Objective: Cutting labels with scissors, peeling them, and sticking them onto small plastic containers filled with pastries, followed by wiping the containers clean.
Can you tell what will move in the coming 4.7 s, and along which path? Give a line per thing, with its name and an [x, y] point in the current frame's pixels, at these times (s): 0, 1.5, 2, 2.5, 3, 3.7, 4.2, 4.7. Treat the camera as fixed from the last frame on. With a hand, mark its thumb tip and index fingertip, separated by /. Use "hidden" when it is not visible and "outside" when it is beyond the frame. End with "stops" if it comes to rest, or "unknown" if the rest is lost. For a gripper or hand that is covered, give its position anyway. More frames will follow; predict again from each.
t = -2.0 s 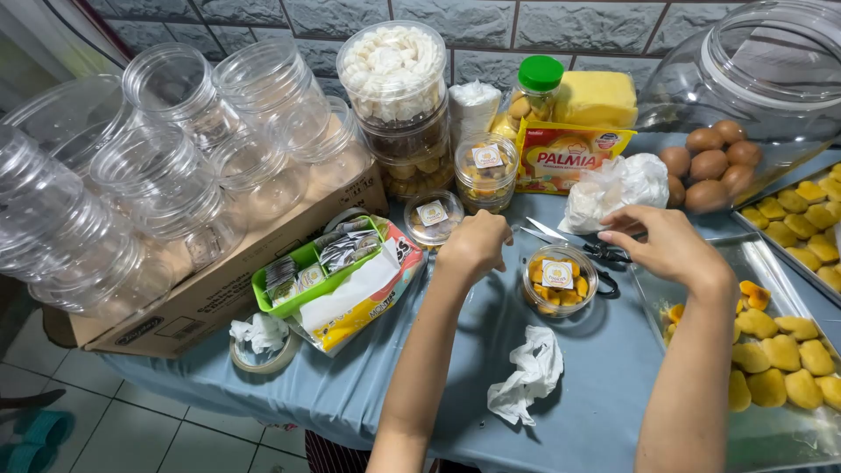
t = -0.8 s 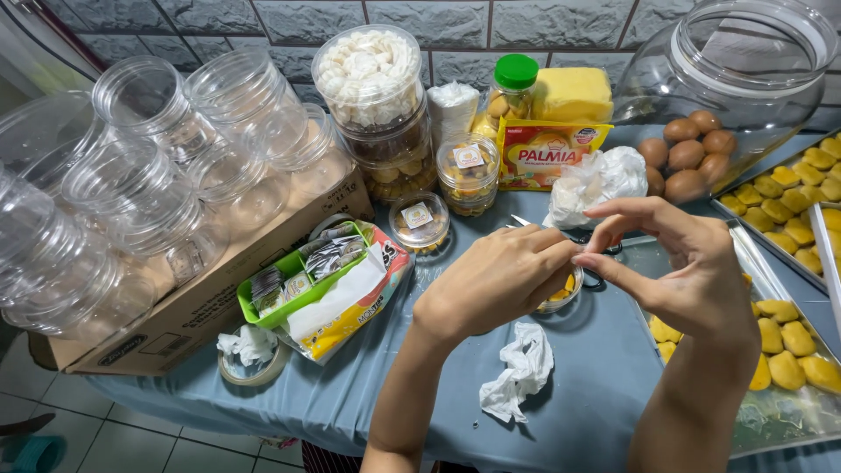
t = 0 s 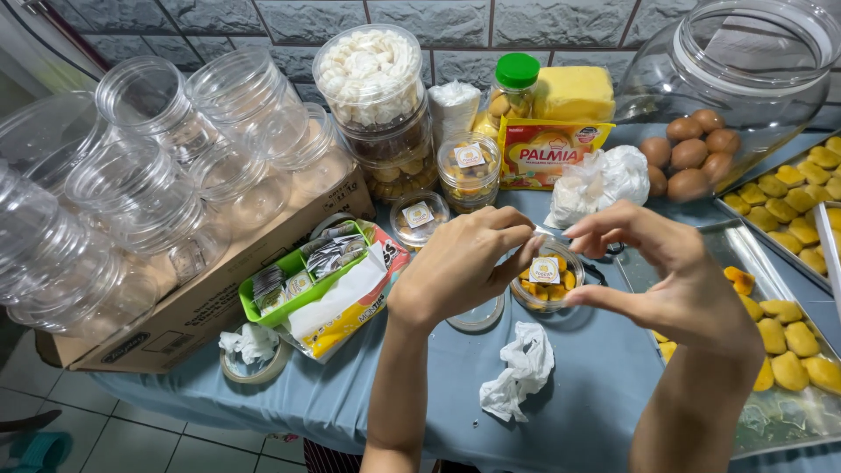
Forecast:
strip of clear tape: [552, 236] [560, 228] [540, 244] [543, 259] [546, 259] [543, 258] [548, 258] [551, 260]
left hand: [540, 245]/[527, 249] [547, 231]/[548, 247] [526, 249]/[518, 266] [529, 263]/[533, 264] [531, 263]/[530, 267] [525, 255]/[522, 259] [531, 256]/[526, 252] [535, 262]/[530, 262]
right hand: [568, 307]/[573, 237] [578, 214]/[575, 180] [559, 236]/[554, 213] [563, 262]/[561, 258] [563, 259]/[565, 256] [558, 257]/[563, 257] [562, 259]/[575, 241] [572, 259]/[578, 240]

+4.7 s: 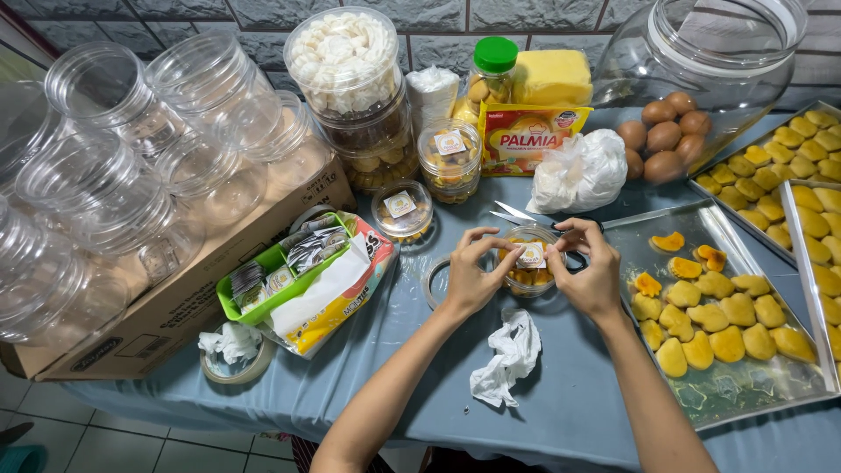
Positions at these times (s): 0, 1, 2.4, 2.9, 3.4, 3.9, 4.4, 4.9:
left hand: [517, 251]/[513, 251] [515, 250]/[505, 253] [515, 253]/[502, 245] [503, 243]/[504, 226] [513, 247]/[510, 231] [504, 246]/[511, 232] [526, 250]/[511, 239] [531, 251]/[509, 240]
right hand: [553, 246]/[559, 227] [545, 254]/[560, 229] [545, 258]/[557, 231] stops

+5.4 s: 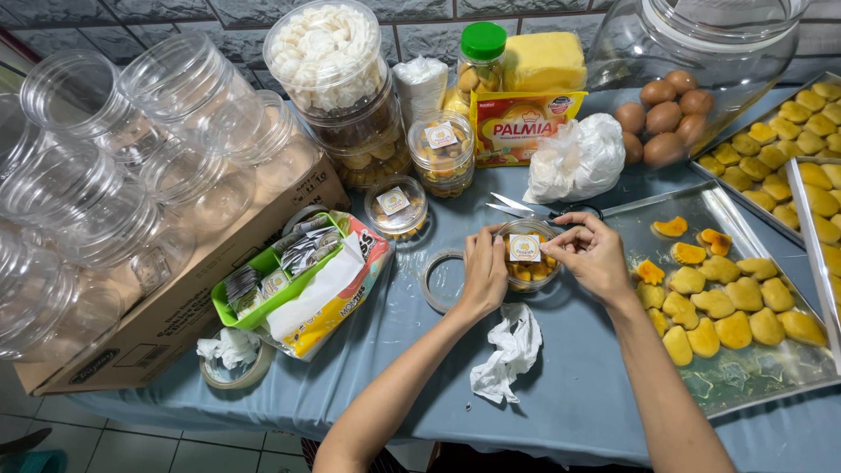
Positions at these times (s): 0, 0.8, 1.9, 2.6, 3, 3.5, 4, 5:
crumpled white tissue: [507, 351] [507, 351] [507, 351] [507, 351] [507, 351] [507, 351] [507, 351] [516, 273]
left hand: [496, 240]/[505, 232] [515, 247]/[509, 234] [505, 244]/[500, 230] [504, 245]/[499, 237] [500, 236]/[503, 240] [494, 241]/[499, 235] [505, 241]/[499, 235] [476, 233]/[497, 227]
right hand: [545, 252]/[554, 221] [545, 231]/[555, 215] [551, 237]/[540, 214] [540, 247]/[532, 210] [533, 241]/[528, 212] [539, 248]/[532, 212] [534, 234]/[528, 212] [538, 271]/[521, 265]

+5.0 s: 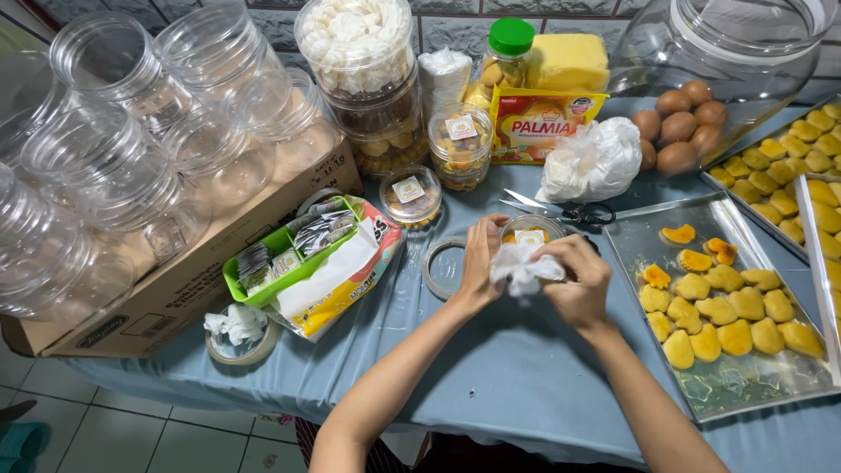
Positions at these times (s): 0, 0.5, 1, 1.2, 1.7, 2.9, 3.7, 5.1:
small labeled plastic container of pastries: [530, 238] [537, 235] [528, 256] stops
crumpled white tissue: [526, 268] [501, 232] [540, 216] [551, 221] [533, 236] [534, 218] [535, 248] [537, 216]
left hand: [489, 226]/[508, 223] [489, 228]/[500, 213] [518, 234]/[504, 217] [513, 234]/[505, 218] [507, 230]/[505, 218] [508, 233]/[508, 220] [508, 235]/[508, 220] [500, 228]/[510, 220]
right hand: [546, 268]/[531, 261] [507, 268]/[501, 256] [543, 240]/[552, 235] [559, 236]/[560, 241] [544, 245]/[541, 258] [560, 232]/[553, 232] [551, 247]/[547, 267] [545, 240]/[543, 225]

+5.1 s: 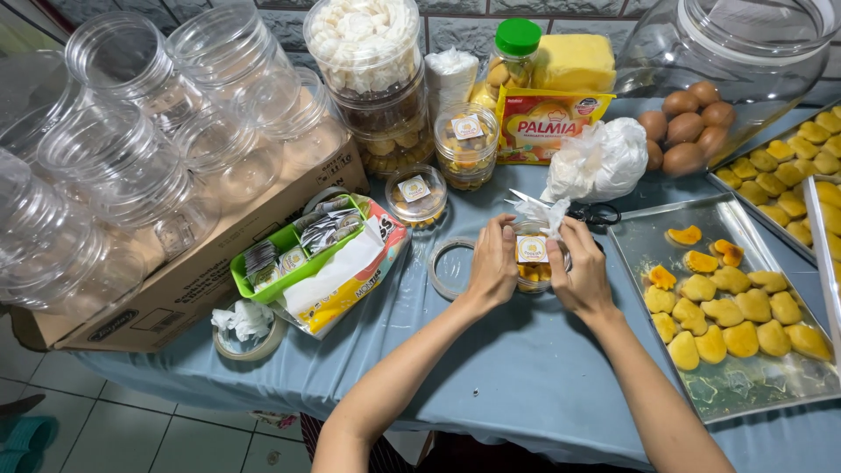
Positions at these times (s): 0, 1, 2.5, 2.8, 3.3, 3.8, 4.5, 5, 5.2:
small labeled plastic container of pastries: [532, 258] [534, 256] [535, 271] [535, 262] [534, 273] [539, 266] [545, 269] stops
crumpled white tissue: [543, 215] [523, 236] [526, 234] [544, 270] [525, 236] [550, 236] [564, 238] [546, 230] hidden
left hand: [506, 227]/[516, 219] [510, 226]/[516, 217] [507, 230]/[515, 221] [507, 227]/[516, 219] [509, 228]/[515, 221] [510, 231]/[518, 221] [567, 315]/[554, 231] [564, 311]/[560, 245] [567, 316]/[561, 250]
right hand: [551, 240]/[549, 225] [525, 270]/[516, 266] [554, 251]/[529, 257] [581, 255]/[557, 290] [555, 265]/[522, 260] [588, 240]/[556, 253] [588, 228]/[563, 258] [586, 226]/[539, 233] [587, 234]/[539, 246]

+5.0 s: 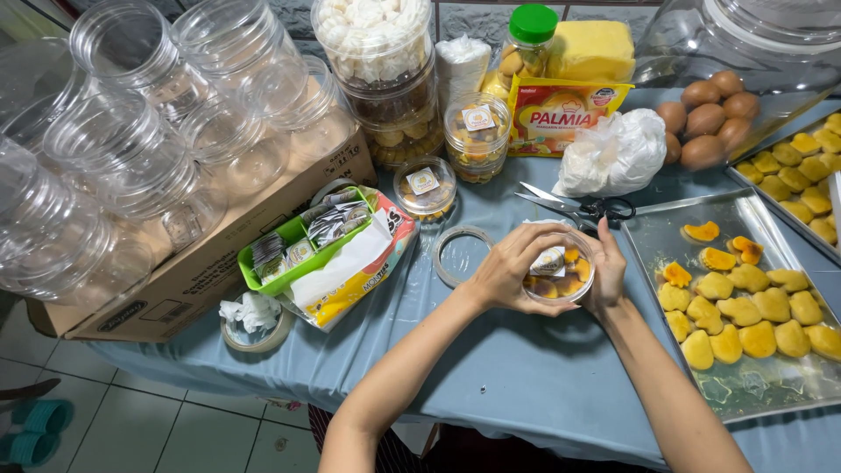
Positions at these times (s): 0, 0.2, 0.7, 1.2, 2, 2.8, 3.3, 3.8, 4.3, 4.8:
small labeled plastic container of pastries: [557, 268] [559, 270] [558, 273] [549, 247] [533, 232] [533, 236] [530, 235] [544, 267] [540, 259] [544, 269]
crumpled white tissue: [559, 225] hidden hidden hidden [566, 211] [559, 203] [560, 217] [540, 217] [522, 212] [524, 219]
left hand: [576, 308]/[574, 241] [580, 314]/[575, 246] [575, 313]/[573, 253] [572, 275]/[565, 223] [558, 255]/[539, 208] [557, 262]/[534, 210] [555, 262]/[531, 207] [561, 306]/[558, 244] [556, 301]/[549, 239] [561, 309]/[555, 247]
right hand: [600, 221]/[551, 227] [600, 229]/[551, 241] [588, 237]/[543, 247] [582, 226]/[530, 237] [580, 237]/[563, 212] [572, 227]/[573, 212] [569, 230]/[569, 218] [566, 222]/[569, 215] [577, 217]/[546, 212] [588, 232]/[561, 222]

